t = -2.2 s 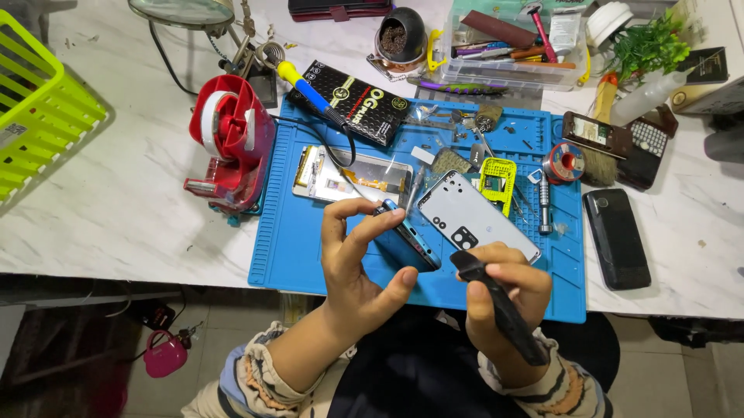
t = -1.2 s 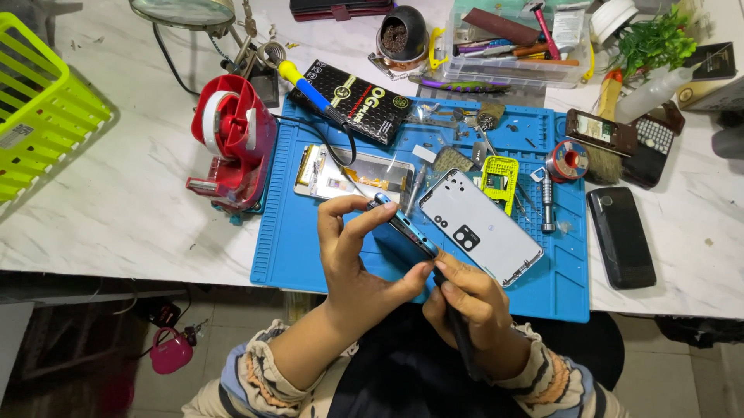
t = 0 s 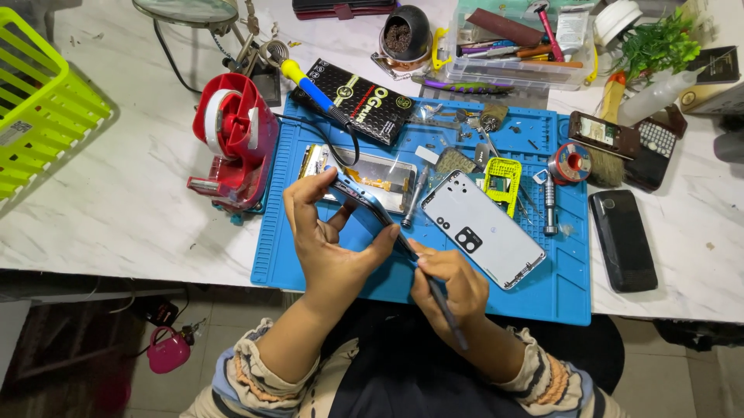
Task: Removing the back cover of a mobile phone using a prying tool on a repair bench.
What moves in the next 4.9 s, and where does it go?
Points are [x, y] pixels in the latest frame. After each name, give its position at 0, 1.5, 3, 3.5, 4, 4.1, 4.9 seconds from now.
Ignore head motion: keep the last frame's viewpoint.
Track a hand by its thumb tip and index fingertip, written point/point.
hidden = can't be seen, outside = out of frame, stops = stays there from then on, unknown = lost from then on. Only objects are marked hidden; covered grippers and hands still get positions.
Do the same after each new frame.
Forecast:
blue smartphone: [366, 207] [392, 231] [404, 241] [399, 241] [404, 241] [405, 240] [414, 238]
black prying tool: [436, 293] [481, 279] [470, 321] [511, 331] [469, 331] [468, 336] [476, 318]
left hand: [394, 225]/[336, 175] [422, 262]/[381, 206] [424, 263]/[374, 203] [425, 263]/[369, 206] [429, 263]/[371, 208] [428, 261]/[376, 215] [425, 265]/[389, 224]
right hand: [414, 269]/[420, 266] [424, 258]/[407, 247] [443, 275]/[436, 260] [522, 352]/[497, 282] [450, 313]/[456, 300] [450, 308]/[453, 298] [453, 303]/[462, 283]

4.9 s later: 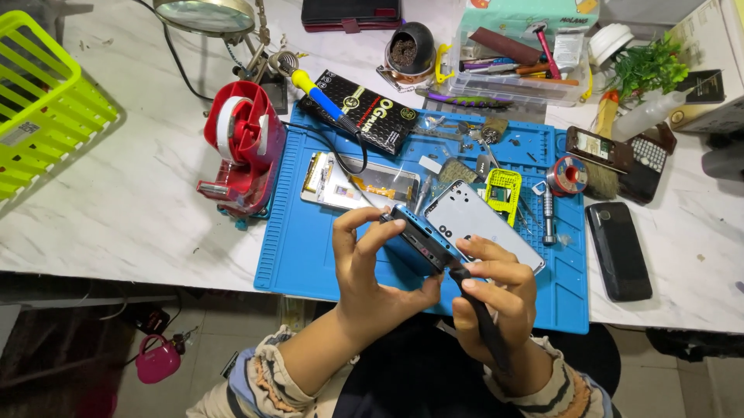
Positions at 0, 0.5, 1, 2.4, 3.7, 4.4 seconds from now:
blue smartphone: [423, 242] [410, 238] [416, 247] [424, 272] [451, 288] [449, 284]
black prying tool: [484, 319] [490, 266] [467, 259] [476, 304] hidden hidden
left hand: [432, 268]/[400, 227] [420, 264]/[380, 213] [416, 284]/[385, 233] [431, 331]/[438, 327] [453, 373]/[482, 379] [432, 366]/[433, 290]
right hand: [461, 305]/[470, 286] [449, 265]/[446, 207] [430, 292]/[409, 211] [446, 309]/[441, 301] [476, 327]/[434, 276] [483, 318]/[431, 264]

